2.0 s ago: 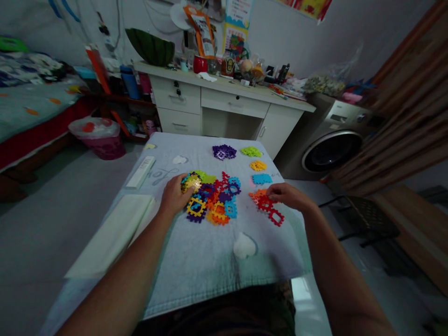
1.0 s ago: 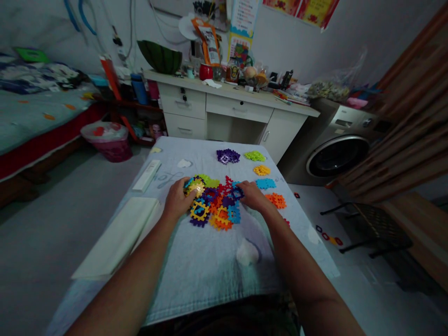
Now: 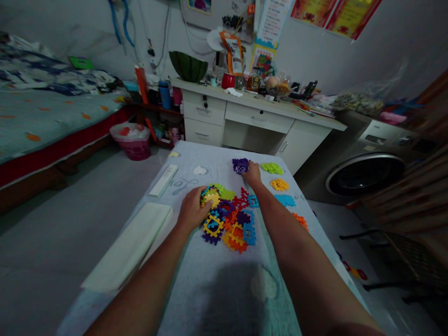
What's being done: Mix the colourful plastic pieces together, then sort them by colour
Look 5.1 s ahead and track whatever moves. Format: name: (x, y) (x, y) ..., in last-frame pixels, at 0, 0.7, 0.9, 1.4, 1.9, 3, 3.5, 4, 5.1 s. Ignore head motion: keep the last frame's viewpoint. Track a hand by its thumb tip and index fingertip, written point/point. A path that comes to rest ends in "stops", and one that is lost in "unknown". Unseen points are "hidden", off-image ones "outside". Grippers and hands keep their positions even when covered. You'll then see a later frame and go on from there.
small red plastic piece: (244, 194) (243, 195) (246, 187) (289, 232) hidden hidden hidden hidden hidden
blue square piece: hidden hidden (203, 191) (201, 193) (209, 194) (261, 182) (278, 201) hidden hidden
small blue plastic piece: (253, 201) (253, 201) (253, 201) (253, 201) (253, 201) (253, 201) (253, 201) (253, 201) (281, 195)
right hand: (245, 173)/(247, 164) (243, 191)/(243, 190) (245, 184)/(247, 182) (291, 238)/(289, 237) (286, 239)/(283, 233) (268, 179)/(266, 188) (279, 195)/(283, 199) (272, 197)/(273, 189) (287, 191)/(284, 192)

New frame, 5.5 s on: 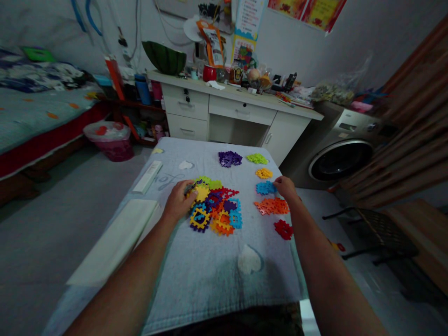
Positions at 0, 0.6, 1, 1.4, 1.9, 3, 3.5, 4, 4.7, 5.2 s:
red triangle piece: (230, 193) (235, 193) (268, 212) (286, 229) hidden hidden hidden hidden hidden hidden
blue square frame piece: (234, 204) (234, 204) (234, 204) (234, 204) (236, 205) (258, 187) hidden hidden hidden hidden
blue perforated square piece: (236, 220) (236, 220) (236, 220) (236, 220) (236, 220) (236, 220) (235, 218) (245, 215) (261, 222) (273, 227)
right hand: (275, 183)/(274, 183) (242, 193)/(238, 192) (276, 215)/(271, 214) (296, 228)/(288, 226) (248, 210)/(240, 204) (260, 186)/(256, 183) (234, 226)/(228, 211) (248, 220)/(241, 208) (259, 222)/(256, 212) (229, 229)/(228, 225)

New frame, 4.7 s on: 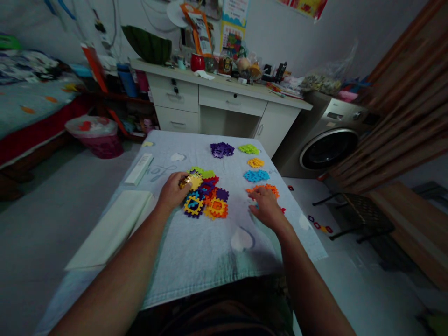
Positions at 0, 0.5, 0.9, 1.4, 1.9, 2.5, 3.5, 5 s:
blue perforated square piece: (252, 206) (263, 210) stops
yellow square frame piece: (216, 207) (217, 205) (237, 167) (251, 161) hidden hidden hidden hidden
yellow solid square piece: (194, 181) (194, 181) (194, 181) (194, 181) (193, 181) (206, 168) hidden hidden
green square piece: hidden hidden hidden hidden hidden (194, 179) (193, 177) (251, 148)
left hand: (189, 184)/(189, 176) (189, 183)/(190, 175) (188, 182)/(189, 177) (185, 177)/(188, 175) (181, 175)/(186, 173) (186, 180)/(188, 175) (184, 178)/(189, 173) (190, 180)/(190, 175)
right hand: (250, 206)/(247, 197) (222, 213)/(221, 210) (241, 167)/(241, 170) (253, 158)/(254, 158) (195, 185)/(190, 171) (210, 163)/(210, 162) (196, 184)/(195, 175) (229, 149)/(228, 151)

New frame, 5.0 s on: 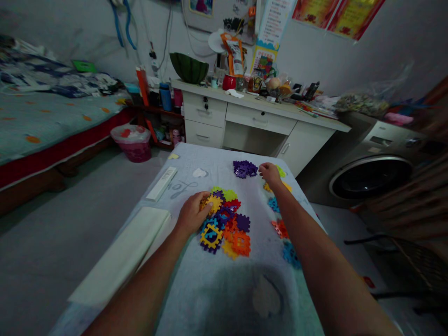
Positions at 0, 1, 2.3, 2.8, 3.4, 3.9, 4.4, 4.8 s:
green plastic piece: (218, 190) (222, 187) (274, 169) hidden hidden hidden hidden hidden
green square frame piece: (230, 195) (230, 195) (230, 195) (230, 191) (242, 185) (284, 166) (280, 171) (280, 171)
right hand: (255, 170)/(253, 173) (227, 192)/(226, 184) (275, 167)/(274, 163) (231, 194)/(231, 190) (244, 183)/(245, 182) (283, 166)/(284, 168) (289, 171)/(289, 169) (293, 174)/(291, 171)

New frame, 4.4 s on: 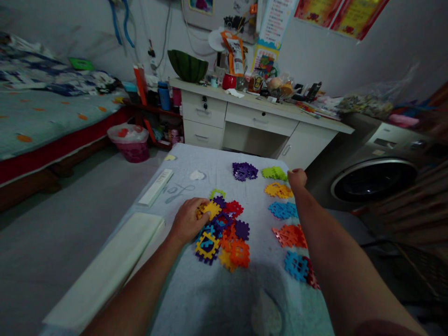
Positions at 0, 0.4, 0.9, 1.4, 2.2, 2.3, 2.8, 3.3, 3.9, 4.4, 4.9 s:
green open frame piece: (218, 194) (218, 194) (217, 194) (233, 187) (279, 171) (279, 171) (279, 172) hidden hidden hidden hidden
purple solid square piece: (220, 202) (220, 202) (220, 202) (220, 202) (220, 202) (220, 202) (220, 202) (221, 199) (236, 173) (234, 175) hidden
red perforated square piece: (234, 208) (234, 208) (234, 208) (234, 208) (234, 208) (234, 208) (234, 208) (234, 208) (234, 208) (231, 208) (243, 213)
left hand: (207, 212)/(209, 204) (207, 213)/(209, 204) (207, 214)/(210, 204) (208, 214)/(210, 203) (207, 213)/(210, 204) (207, 211)/(209, 203) (199, 201)/(203, 196) (199, 205)/(203, 195) (201, 207)/(204, 197) (202, 208)/(205, 197) (202, 210)/(206, 199)
right hand: (290, 174)/(291, 172) (295, 177)/(292, 174) (224, 193)/(222, 194) (239, 186)/(240, 185) (278, 170)/(280, 169) (276, 166)/(279, 167) (249, 180)/(246, 179) (226, 195)/(224, 194) (240, 177)/(244, 173) (240, 207)/(234, 202) (250, 207)/(248, 204)

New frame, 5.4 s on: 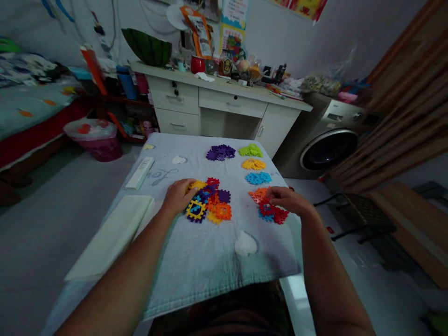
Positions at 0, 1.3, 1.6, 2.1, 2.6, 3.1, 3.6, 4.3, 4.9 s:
blue perforated square piece: (265, 215) (265, 208) (268, 204) (255, 175) hidden hidden hidden hidden hidden
red perforated square piece: (267, 207) (271, 219) (271, 219) (271, 219) (271, 219) hidden hidden hidden hidden
purple open frame piece: (207, 191) (207, 191) (207, 191) (207, 191) (209, 192) (223, 164) (221, 155) hidden hidden
small purple plastic piece: hidden hidden hidden hidden hidden hidden hidden (212, 179) (221, 158)
right hand: (270, 203)/(269, 202) (269, 208)/(268, 211) (271, 203)/(272, 203) (260, 173)/(259, 171) (215, 196)/(207, 192) (223, 170)/(221, 167) (222, 163)/(221, 157) (219, 176)/(221, 177) (224, 155)/(226, 154)

